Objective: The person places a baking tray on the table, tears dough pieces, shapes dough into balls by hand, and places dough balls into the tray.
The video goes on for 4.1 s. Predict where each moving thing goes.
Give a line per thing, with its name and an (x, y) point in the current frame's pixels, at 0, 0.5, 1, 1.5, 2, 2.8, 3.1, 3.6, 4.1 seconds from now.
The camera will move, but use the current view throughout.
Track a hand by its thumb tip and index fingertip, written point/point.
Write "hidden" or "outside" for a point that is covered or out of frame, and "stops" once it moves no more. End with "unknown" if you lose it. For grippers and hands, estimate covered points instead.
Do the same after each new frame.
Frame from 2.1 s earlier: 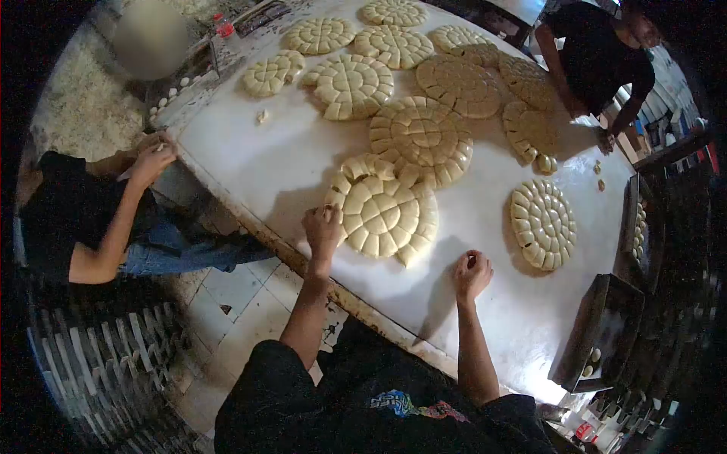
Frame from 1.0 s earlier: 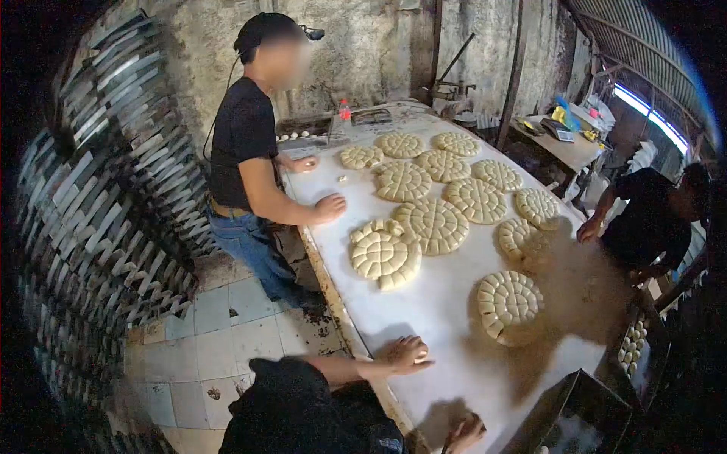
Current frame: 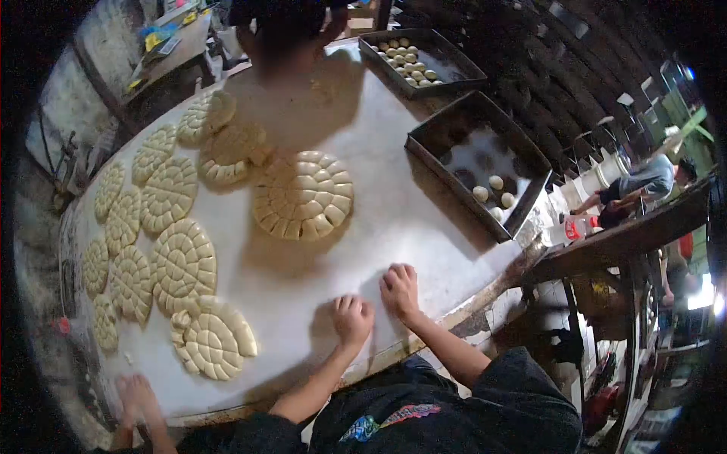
small dough ball: (353, 309) (331, 283) (473, 165) (460, 177) stops
small dough ball: (396, 281) (402, 265) (433, 295) (513, 174) hidden hidden hidden (511, 176) (511, 176)
left hand: (366, 304)/(361, 306) (341, 280)/(336, 277) (491, 163)/(487, 156) (388, 269)/(380, 265) (278, 355)/(277, 356) (311, 336)/(306, 340) (401, 338)/(384, 337) (350, 321)/(335, 315) (324, 318)/(321, 317)
right hand: (385, 278)/(389, 275) (404, 264)/(406, 261) (469, 297)/(459, 285) (530, 180)/(535, 174) (288, 324)/(281, 318) (313, 338)/(314, 339) (416, 326)/(403, 316) (430, 278)/(431, 264) (431, 273)/(430, 267)

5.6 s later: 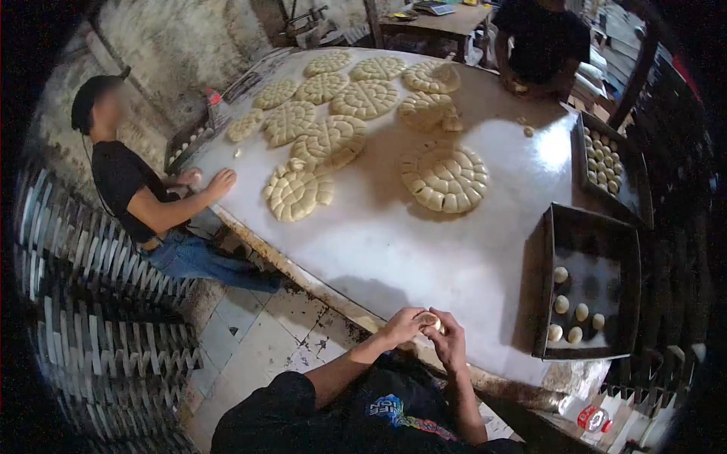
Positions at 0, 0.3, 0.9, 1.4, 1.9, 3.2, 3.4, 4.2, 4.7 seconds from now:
small dough ball: (429, 322) (406, 310) (346, 228) (345, 230) (355, 232) hidden hidden hidden hidden
small dough ball: hidden hidden hidden hidden hidden (300, 241) (307, 244) (391, 281) (415, 283)
small dough ball: hidden hidden hidden hidden hidden hidden (326, 199) (485, 318) (444, 295)
left hand: (430, 323)/(434, 319) (406, 306)/(409, 306) (349, 227)/(345, 231) (352, 226)/(350, 227) (360, 228)/(358, 227) (286, 231)/(293, 223) (296, 238)/(299, 228) (392, 277)/(390, 271) (430, 281)/(425, 281)
right hand: (424, 329)/(432, 311) (419, 297)/(414, 301) (470, 283)/(483, 285) (487, 283)/(494, 283) (485, 294)/(488, 293) (333, 189)/(343, 192) (323, 191)/(333, 190) (488, 317)/(490, 308) (438, 291)/(444, 287)

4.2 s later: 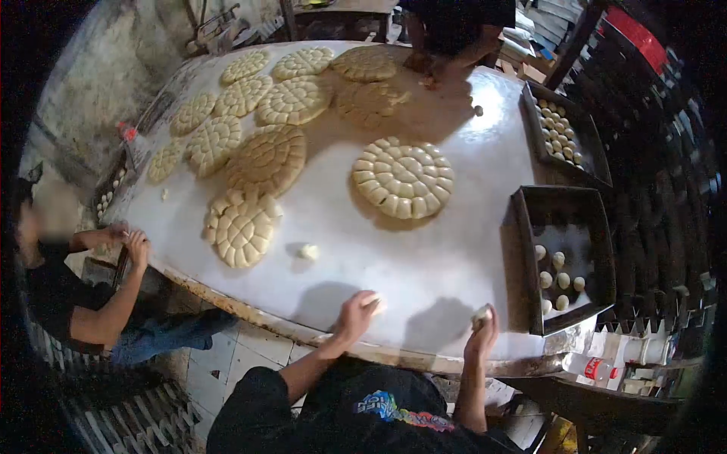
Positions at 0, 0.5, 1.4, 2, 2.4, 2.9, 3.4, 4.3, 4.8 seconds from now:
small dough ball: (374, 302) (398, 296) (372, 259) (550, 227) (535, 228) stops
small dough ball: (482, 317) (437, 306) (478, 300) (486, 341) (592, 272) hidden hidden hidden hidden
small dough piece: (308, 251) (308, 251) (308, 251) (308, 251) (308, 251) (308, 251) (308, 251) (320, 261) (383, 227)
left hand: (380, 303)/(374, 295) (418, 295)/(413, 296) (390, 263)/(388, 261) (572, 244)/(572, 226) (492, 257)/(488, 234) (298, 279)/(291, 274) (301, 258)/(297, 254) (329, 265)/(319, 253) (363, 238)/(347, 213)
right hand: (485, 315)/(484, 305) (431, 304)/(435, 299) (473, 294)/(476, 294) (489, 334)/(478, 334) (588, 266)/(598, 264) (534, 278)/(532, 262) (414, 289)/(416, 284) (569, 276)/(575, 273) (470, 297)/(471, 291)

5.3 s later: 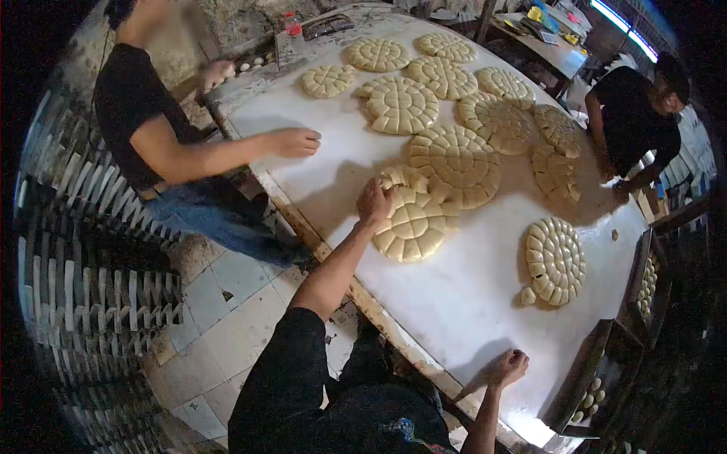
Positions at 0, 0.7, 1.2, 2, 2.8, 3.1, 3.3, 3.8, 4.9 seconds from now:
small dough ball: (384, 187) (492, 358) (504, 311) (447, 303) (635, 375) (616, 389) (613, 386) hidden hidden
small dough ball: hidden (510, 373) (547, 353) (531, 391) (534, 424) (594, 427) (639, 377) hidden hidden
left hand: (392, 185)/(377, 182) (498, 340)/(497, 335) (505, 305)/(503, 305) (447, 301)/(449, 299) (629, 372)/(632, 365) (610, 386)/(618, 377) (565, 348)/(569, 343) (439, 315)/(440, 310) (495, 348)/(491, 342)
right hand: (512, 352)/(515, 354) (524, 367)/(520, 363) (546, 350)/(548, 348) (529, 383)/(535, 382) (531, 430)/(538, 414) (589, 435)/(597, 426) (641, 377)/(643, 377) (481, 256)/(480, 253) (550, 387)/(552, 382)

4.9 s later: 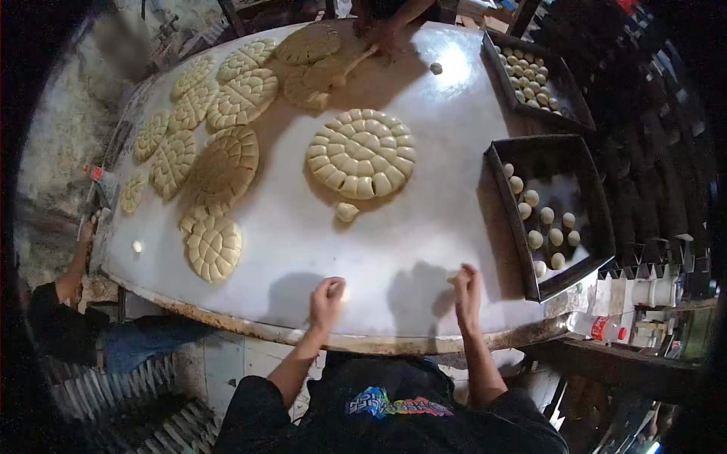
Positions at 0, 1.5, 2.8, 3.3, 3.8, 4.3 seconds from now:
small dough ball: (340, 292) (254, 251) hidden hidden hidden hidden
large dough lump: (198, 217) (198, 217) (198, 217) (195, 216) (169, 264) (110, 270)
left hand: (344, 285)/(342, 281) (266, 247)/(260, 246) (230, 281)/(227, 279) (198, 214)/(187, 216) (165, 266)/(164, 264) (107, 268)/(100, 260)
right hand: (456, 275)/(462, 265) (443, 267)/(449, 263) (454, 241)/(466, 229) (373, 259)/(379, 249) (376, 257)/(380, 253) (346, 267)/(349, 261)

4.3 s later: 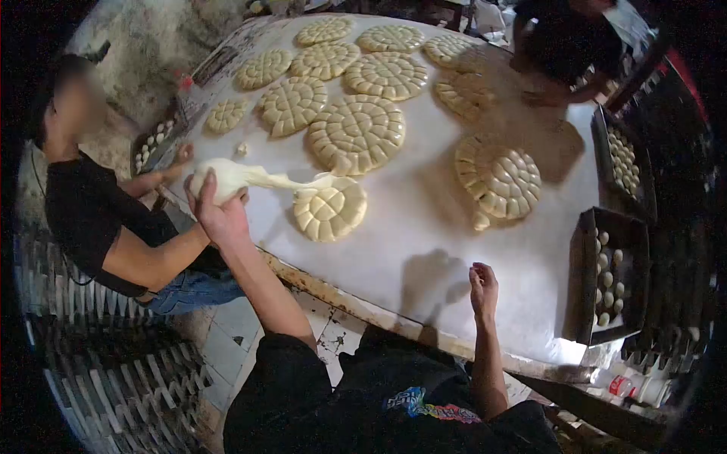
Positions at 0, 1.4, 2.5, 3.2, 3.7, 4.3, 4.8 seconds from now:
large dough lump: (220, 180) (501, 255) (414, 168) (479, 306) (452, 311) (444, 287) (487, 318)
torn dough chunk: hidden hidden (482, 320) (531, 293) (564, 271) stops
torn dough strip: hidden hidden hidden hidden hidden (581, 308) (536, 271)
left hand: (210, 176)/(198, 164) (524, 258)/(520, 229) (408, 144)/(415, 141) (495, 313)/(497, 303) (472, 316)/(473, 314) (452, 295)/(459, 260) (495, 329)/(507, 303)
right hand: (475, 271)/(474, 266) (475, 290)/(517, 266) (517, 333)/(513, 328) (516, 305)/(527, 295) (526, 283)/(560, 273) (575, 316)/(594, 319) (505, 337)/(508, 322)

